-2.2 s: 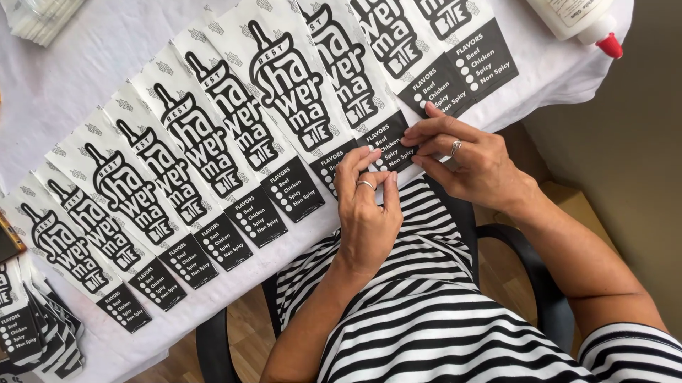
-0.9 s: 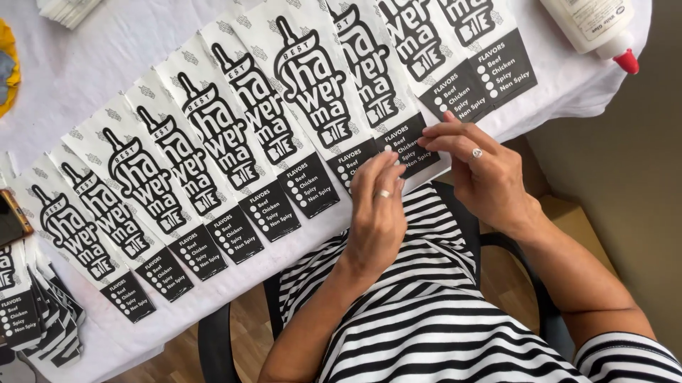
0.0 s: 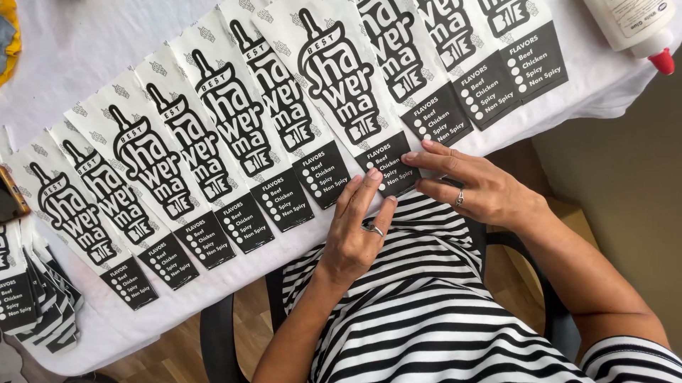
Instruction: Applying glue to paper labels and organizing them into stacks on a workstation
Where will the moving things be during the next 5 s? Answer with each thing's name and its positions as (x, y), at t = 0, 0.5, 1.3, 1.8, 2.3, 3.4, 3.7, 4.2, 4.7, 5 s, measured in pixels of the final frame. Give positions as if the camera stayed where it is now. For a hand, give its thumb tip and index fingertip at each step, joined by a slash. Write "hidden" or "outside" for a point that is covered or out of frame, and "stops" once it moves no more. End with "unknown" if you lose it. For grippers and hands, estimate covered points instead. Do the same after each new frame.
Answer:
printed shawarma paper label: (279, 96) (279, 96) (279, 96) (279, 96) (280, 95) (304, 111) (305, 112) (306, 110) (308, 109) (305, 93)
printed shawarma paper label: (341, 87) (340, 87) (340, 86) (340, 89) (348, 74) (359, 64) stops
left hand: (392, 198)/(393, 198) (389, 188)/(383, 191) (394, 185)/(377, 174) (384, 190)/(380, 175) (369, 208)/(336, 183) (354, 207)/(351, 214) (354, 208)/(348, 216) (366, 201)/(349, 197) (354, 214)/(355, 206) (308, 233)/(286, 220)
right hand: (429, 189)/(417, 184) (410, 177)/(412, 178) (406, 168)/(410, 166) (397, 177)/(406, 166) (399, 170)/(381, 157) (370, 197)/(377, 199) (358, 200)/(367, 190) (369, 191)/(366, 189) (374, 188)/(358, 196) (363, 187)/(340, 178)

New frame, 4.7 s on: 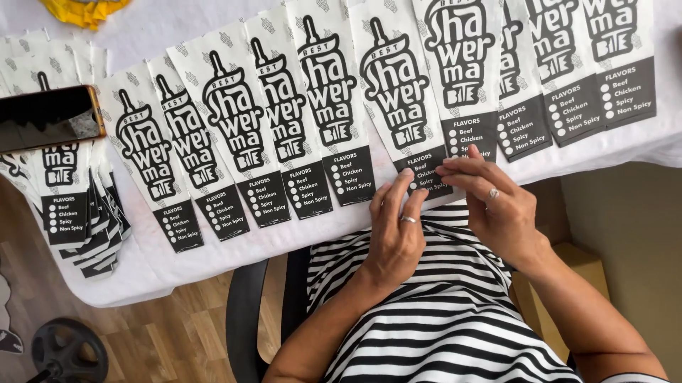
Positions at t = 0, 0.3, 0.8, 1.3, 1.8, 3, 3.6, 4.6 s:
printed shawarma paper label: (281, 109) (281, 109) (281, 109) (281, 109) (281, 109) (281, 110) (297, 133) (296, 134)
printed shawarma paper label: (328, 89) (330, 89) (344, 104) (349, 105) (347, 105) (342, 120) stops
printed shawarma paper label: (396, 91) (401, 75) stops
left hand: (420, 199)/(424, 192) (373, 208)/(359, 189) (374, 218)/(368, 207) (371, 212)/(365, 211) (367, 206)/(359, 205) (317, 226)/(305, 214) (321, 235)/(316, 230) (308, 226)/(302, 220)
right hand: (454, 176)/(438, 180) (443, 172)/(425, 158) (390, 210)/(385, 200) (392, 203)/(393, 208) (379, 197)/(385, 190) (323, 219)/(312, 210) (333, 225)/(336, 225) (339, 213)/(331, 213)

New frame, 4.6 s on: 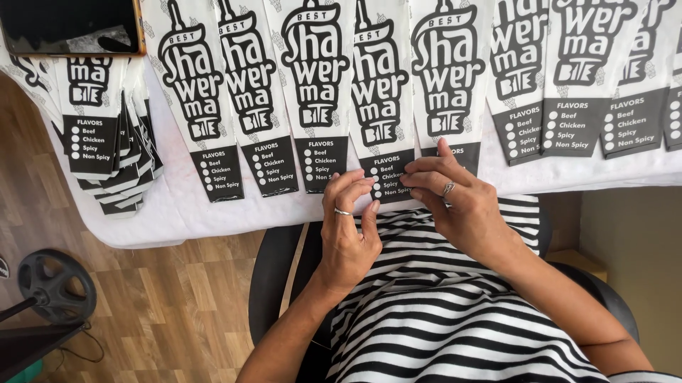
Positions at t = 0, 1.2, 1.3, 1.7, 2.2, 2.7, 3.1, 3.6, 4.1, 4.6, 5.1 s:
printed shawarma paper label: (246, 77) (246, 77) (246, 77) (246, 77) (246, 77) (246, 77) (246, 77) (246, 77) (287, 91) (297, 104) (299, 106)
printed shawarma paper label: (315, 68) (329, 84) (331, 87) (321, 95) (324, 96) (327, 96) (324, 96) (317, 104) (338, 80) stops
left hand: (374, 195)/(371, 187) (360, 214)/(345, 187) (352, 214)/(343, 190) (349, 212)/(347, 209) (345, 202)/(340, 209) (335, 201)/(339, 206) (344, 199)/(332, 192) (320, 205)/(331, 201) (339, 219)/(320, 192) (315, 217)/(312, 215) (312, 208)/(307, 214)
right hand: (410, 185)/(403, 184) (369, 190)/(364, 172) (351, 209)/(346, 191) (359, 208)/(361, 207) (364, 198)/(372, 203) (367, 195)/(372, 199) (368, 197)/(370, 196) (373, 195)/(366, 194) (361, 194)/(339, 187) (336, 216)/(333, 215) (334, 207)/(341, 211)

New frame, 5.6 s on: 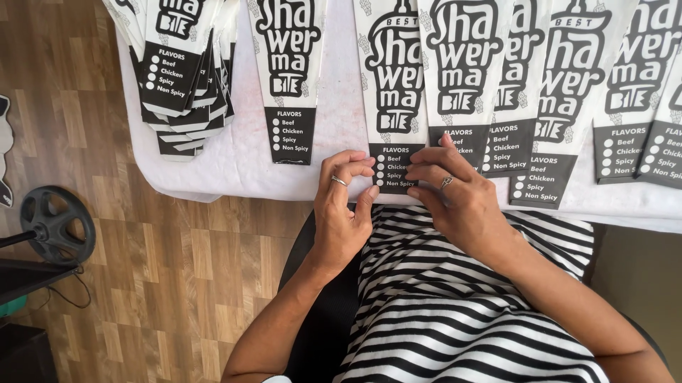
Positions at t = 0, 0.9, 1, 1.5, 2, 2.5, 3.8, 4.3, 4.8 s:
printed shawarma paper label: (287, 48) (296, 42) (316, 54) (371, 71) (372, 75) (372, 77) (360, 67) (366, 68) (366, 68)
printed shawarma paper label: (394, 77) (397, 73) (407, 51) (423, 53) stops
printed shawarma paper label: (461, 55) (461, 55) (468, 47) (478, 41) stops
left hand: (374, 181)/(371, 177) (345, 169)/(318, 136) (379, 187)/(349, 149) (359, 200)/(355, 185) (352, 191)/(349, 187) (352, 185)/(339, 193) (339, 191)/(341, 174) outside outside
right hand: (404, 183)/(405, 179) (411, 187)/(399, 168) (423, 174)/(411, 153) (371, 199)/(365, 185) (375, 192)/(378, 195) (374, 187)/(384, 193) (400, 193)/(383, 179) outside outside

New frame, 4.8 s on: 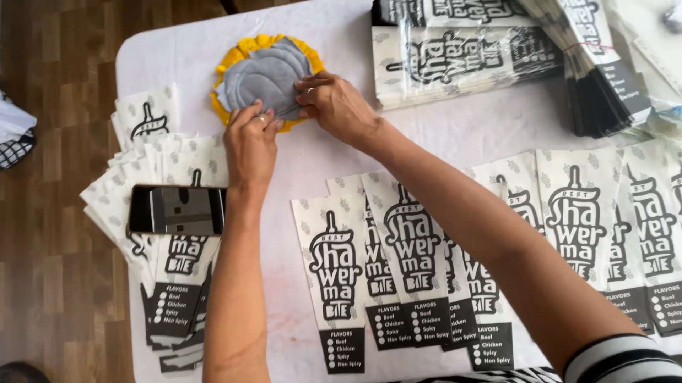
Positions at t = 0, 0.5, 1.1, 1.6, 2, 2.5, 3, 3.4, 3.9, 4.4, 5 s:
stack of shawarma paper labels: hidden hidden hidden (509, 265) (493, 260) (511, 281) (508, 293) (531, 268) (519, 261) (503, 255) (565, 284)
left hand: (281, 123)/(271, 114) (257, 127)/(261, 122) (358, 270)/(327, 231) (487, 277)/(431, 228) (496, 272)/(446, 229) (484, 273)/(447, 235) (504, 283)/(454, 239) (533, 256)/(487, 216) (473, 236)/(493, 201) (463, 236)/(470, 204) (488, 290)/(467, 242)
right hand: (292, 114)/(301, 105) (312, 99)/(311, 96) (681, 268)/outside (546, 305)/(573, 248) (519, 275)/(562, 240) (547, 298)/(547, 254) (519, 305)/(540, 243) (564, 301)/(557, 221) (581, 308)/(585, 263) (558, 363)/(661, 303) (651, 309)/(670, 290)

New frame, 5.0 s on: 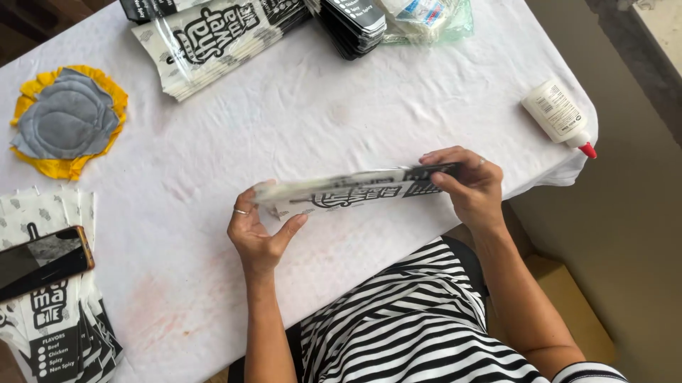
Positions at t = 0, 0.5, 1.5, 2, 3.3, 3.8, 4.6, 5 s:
stack of shawarma paper labels: (357, 188) (371, 192) (382, 200) (378, 198) (383, 199) (381, 199) (382, 199) (378, 205)
left hand: (307, 219)/(269, 187) (324, 218)/(289, 190) (337, 224)/(299, 188) (333, 226)/(293, 189) (338, 216)/(307, 189) (336, 215)/(307, 188) (338, 214)/(313, 191) (337, 215)/(316, 195)
right hand: (422, 180)/(430, 160) (472, 178)/(482, 170) (484, 171)/(488, 160) (497, 185)/(505, 155) (488, 184)/(485, 180) (478, 184)/(480, 179) (472, 203)/(486, 161) (453, 199)/(457, 174)

